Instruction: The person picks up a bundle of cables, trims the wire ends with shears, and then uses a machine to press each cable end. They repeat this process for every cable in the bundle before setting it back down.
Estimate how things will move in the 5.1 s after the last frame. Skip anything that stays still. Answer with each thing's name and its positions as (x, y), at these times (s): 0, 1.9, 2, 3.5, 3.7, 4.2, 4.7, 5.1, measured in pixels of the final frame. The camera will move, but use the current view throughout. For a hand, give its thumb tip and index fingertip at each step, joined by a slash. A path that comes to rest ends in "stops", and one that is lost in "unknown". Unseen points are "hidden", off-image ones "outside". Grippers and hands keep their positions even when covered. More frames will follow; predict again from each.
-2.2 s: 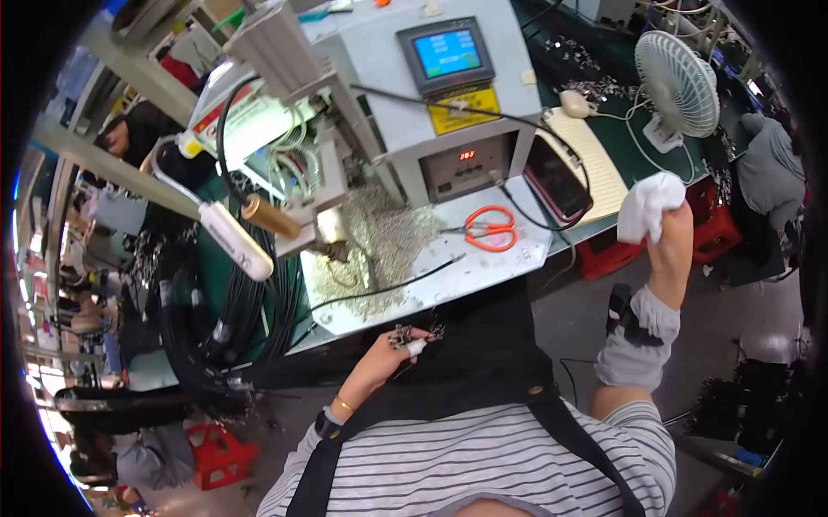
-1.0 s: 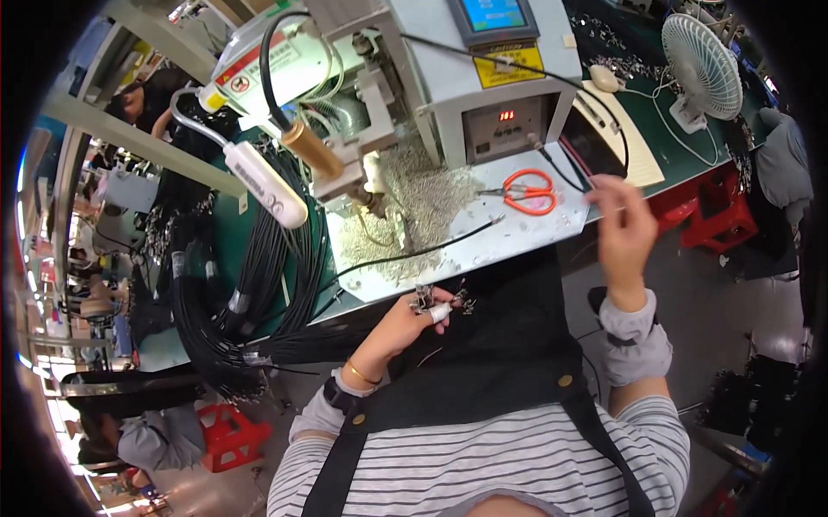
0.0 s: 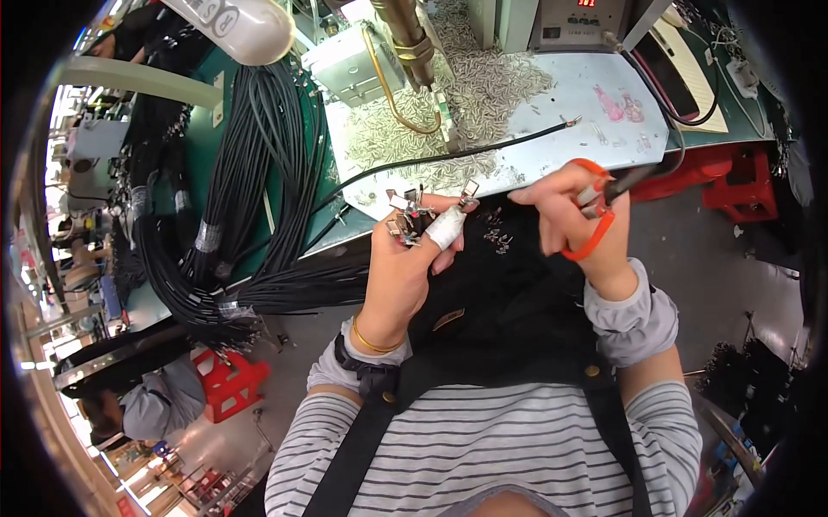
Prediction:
orange-handled shears: (599, 202) (506, 191) (506, 189) (513, 232) (488, 250) (529, 197) (477, 98) (473, 111)
bundle of black cables with metal plugs: (414, 221) (451, 256) (450, 255) (392, 248) (390, 250) (373, 150) (372, 123) (375, 141)
left hand: (451, 217)/(460, 208) (452, 226)/(457, 213) (451, 224)/(458, 213) (445, 237)/(437, 220) (444, 236)/(436, 219) (424, 150)/(423, 145) (415, 124)/(414, 124) (418, 128)/(410, 131)
right hand: (534, 192)/(527, 186) (473, 208)/(484, 226) (471, 210)/(483, 229) (471, 240)/(486, 233) (461, 263)/(491, 252) (484, 196)/(492, 218) (445, 111)/(453, 120) (448, 127)/(454, 130)

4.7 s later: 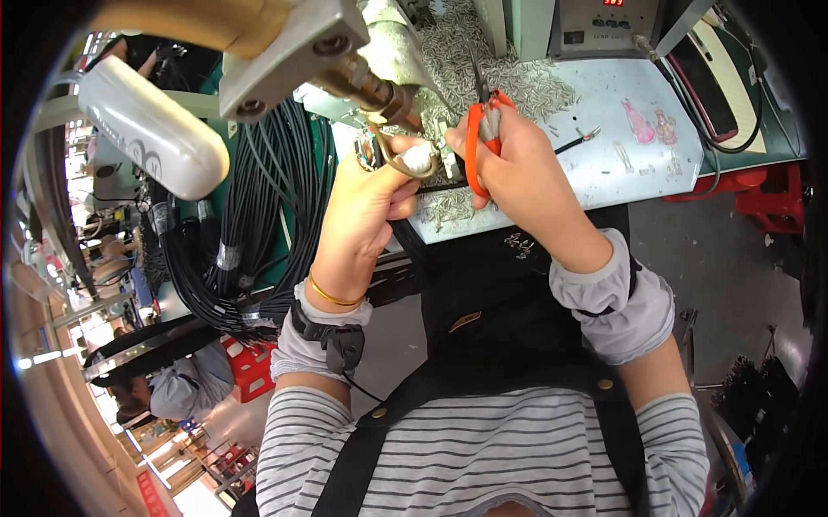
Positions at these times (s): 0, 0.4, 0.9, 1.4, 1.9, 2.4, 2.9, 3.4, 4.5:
orange-handled shears: (485, 123) (482, 137) (488, 133) (493, 265) (517, 221) (486, 299) (493, 299) (515, 236) (510, 274)
bundle of black cables with metal plugs: (374, 151) (378, 169) (374, 159) (419, 258) (409, 259) (399, 253) (394, 257) (405, 263) (391, 267)
left hand: (419, 151)/(419, 148) (421, 157)/(416, 156) (425, 164)/(422, 153) (466, 243)/(466, 216) (442, 246)/(440, 230) (439, 260)/(437, 245) (437, 266)/(438, 247) (441, 257)/(433, 238) (444, 266)/(437, 246)
right hand: (450, 137)/(462, 142) (456, 151)/(464, 152) (456, 150)/(464, 152) (453, 243)/(475, 242) (476, 232)/(484, 239) (477, 257)/(460, 242) (472, 251)/(456, 245) (463, 246)/(461, 234) (470, 284)/(495, 267)

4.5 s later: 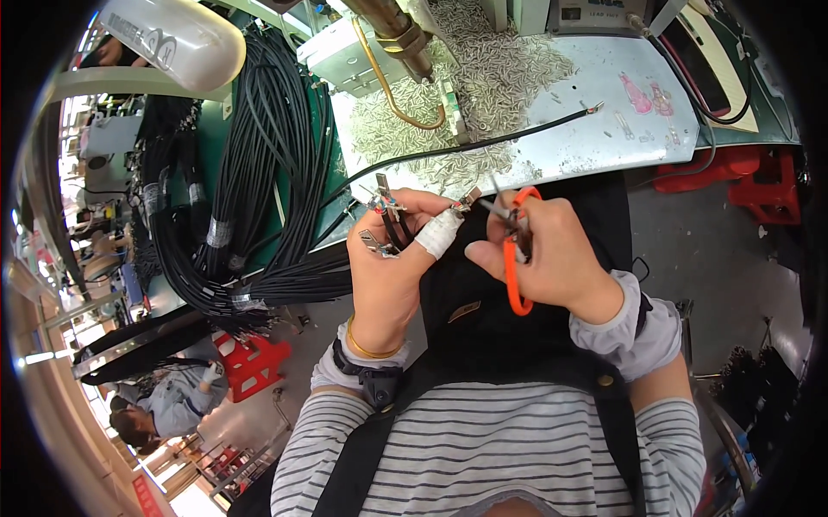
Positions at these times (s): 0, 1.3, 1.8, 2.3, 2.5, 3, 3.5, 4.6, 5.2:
orange-handled shears: (516, 238) (482, 88) (484, 91) (499, 195) (522, 189) (540, 230) (528, 218) (525, 198) (481, 96)
bundle of black cables with metal plugs: (392, 229) (370, 118) (371, 119) (418, 223) (392, 212) (392, 211) (403, 225) (373, 164) (372, 120)
left hand: (449, 227)/(441, 206) (418, 114)/(413, 116) (424, 119)/(421, 115) (446, 198)/(460, 179) (448, 202)/(456, 175) (448, 209)/(446, 187) (461, 209)/(452, 184) (430, 156)/(429, 143) (419, 116)/(415, 119)
right hand: (475, 249)/(500, 232) (460, 105)/(457, 112) (460, 104)/(457, 108) (498, 180)/(506, 169) (487, 181)/(487, 159) (487, 205)/(486, 186) (493, 193)/(490, 181) (479, 202)/(501, 221) (463, 109)/(461, 112)

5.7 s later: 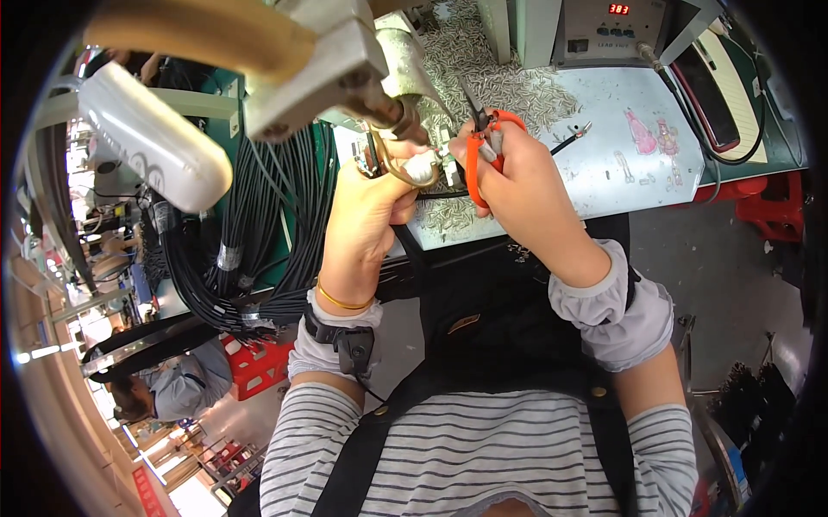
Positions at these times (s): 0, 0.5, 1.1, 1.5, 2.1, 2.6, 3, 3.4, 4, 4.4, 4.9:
orange-handled shears: (483, 138) (509, 224) (529, 225) (520, 310) (524, 244) (498, 262) (488, 139) (484, 141) (578, 183) (521, 229) (523, 268)
bundle of black cables with metal plugs: (369, 156) (407, 245) (405, 269) (392, 269) (389, 267) (378, 236) (370, 159) (371, 170) (367, 222) (416, 252) (404, 281)
left hand: (421, 162)/(418, 159) (437, 228)/(466, 212) (447, 259)/(471, 248) (460, 262)/(452, 241) (454, 253)/(447, 234) (443, 227)/(436, 211) (421, 159)/(418, 154) (418, 161)/(412, 159) (419, 207)/(432, 202) (460, 250)/(465, 231) (452, 260)/(444, 235)
right hand: (463, 154)/(467, 157) (474, 224)/(481, 211) (487, 237)/(490, 220) (490, 256)/(489, 244) (477, 244)/(484, 244) (472, 260)/(493, 268) (466, 151)/(472, 157) (462, 155)/(464, 152) (517, 180)/(523, 176) (492, 223)/(493, 206) (484, 250)/(485, 242)

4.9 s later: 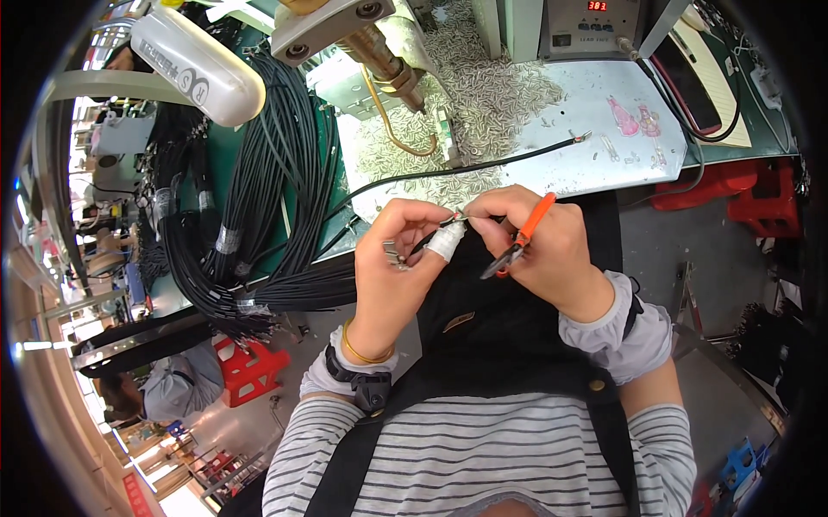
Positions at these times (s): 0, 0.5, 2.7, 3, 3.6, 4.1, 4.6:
orange-handled shears: (520, 239) (508, 226) (510, 146) (476, 204) (520, 264) (507, 257) (509, 249)
bundle of black cables with metal plugs: (404, 255) (447, 290) (371, 176) (423, 218) (377, 235) (414, 253) (382, 244)
left hand: (450, 235)/(443, 209) (453, 240)/(462, 222) (416, 161)/(413, 150) (451, 200)/(455, 176) (445, 231)/(449, 212) (453, 241)/(450, 220) (447, 235)/(441, 213)
right hand: (481, 224)/(482, 214) (488, 220)/(490, 221) (467, 145)/(474, 147) (457, 196)/(475, 191) (492, 208)/(489, 201) (475, 223)/(481, 213) (476, 259)/(504, 248)

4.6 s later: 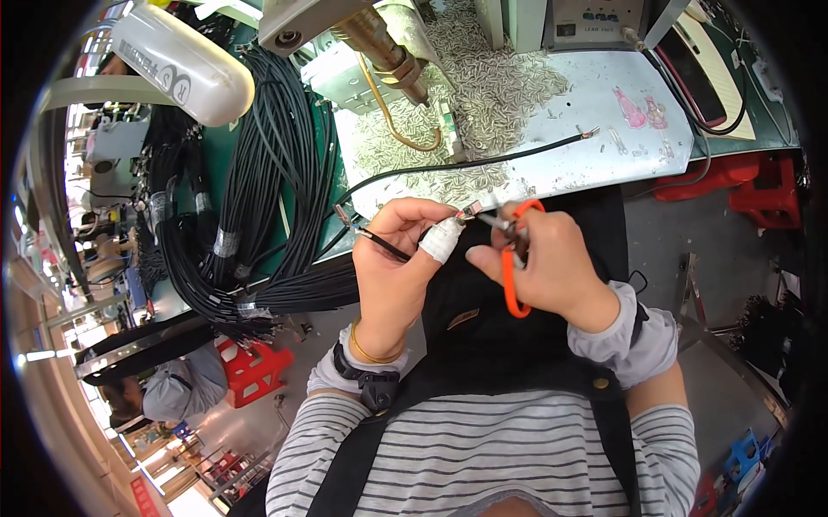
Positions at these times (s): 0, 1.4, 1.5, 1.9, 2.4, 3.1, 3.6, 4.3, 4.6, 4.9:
orange-handled shears: (514, 246) (471, 118) (474, 117) (505, 153) (515, 141) (474, 119) (498, 133) (543, 221) (546, 243) (618, 250)
bundle of black cables with metal plugs: (383, 244) (372, 143) (370, 140) (372, 186) (372, 152) (373, 143) (398, 192) (447, 218) (354, 200) (444, 226)
left hand: (450, 234)/(443, 210) (415, 141)/(410, 135) (418, 141)/(413, 135) (427, 187)/(426, 171) (420, 151)/(419, 136) (420, 141)/(413, 139) (419, 144)/(418, 139) (468, 227)/(473, 208) (372, 204)/(390, 178) (442, 231)/(474, 210)
right hand: (480, 256)/(508, 245) (455, 129)/(462, 134) (455, 128)/(462, 133) (462, 163)/(469, 175) (483, 141)/(483, 150) (463, 128)/(463, 129) (470, 141)/(475, 145) (491, 214)/(493, 204) (541, 247)/(550, 242) (588, 243)/(589, 235)

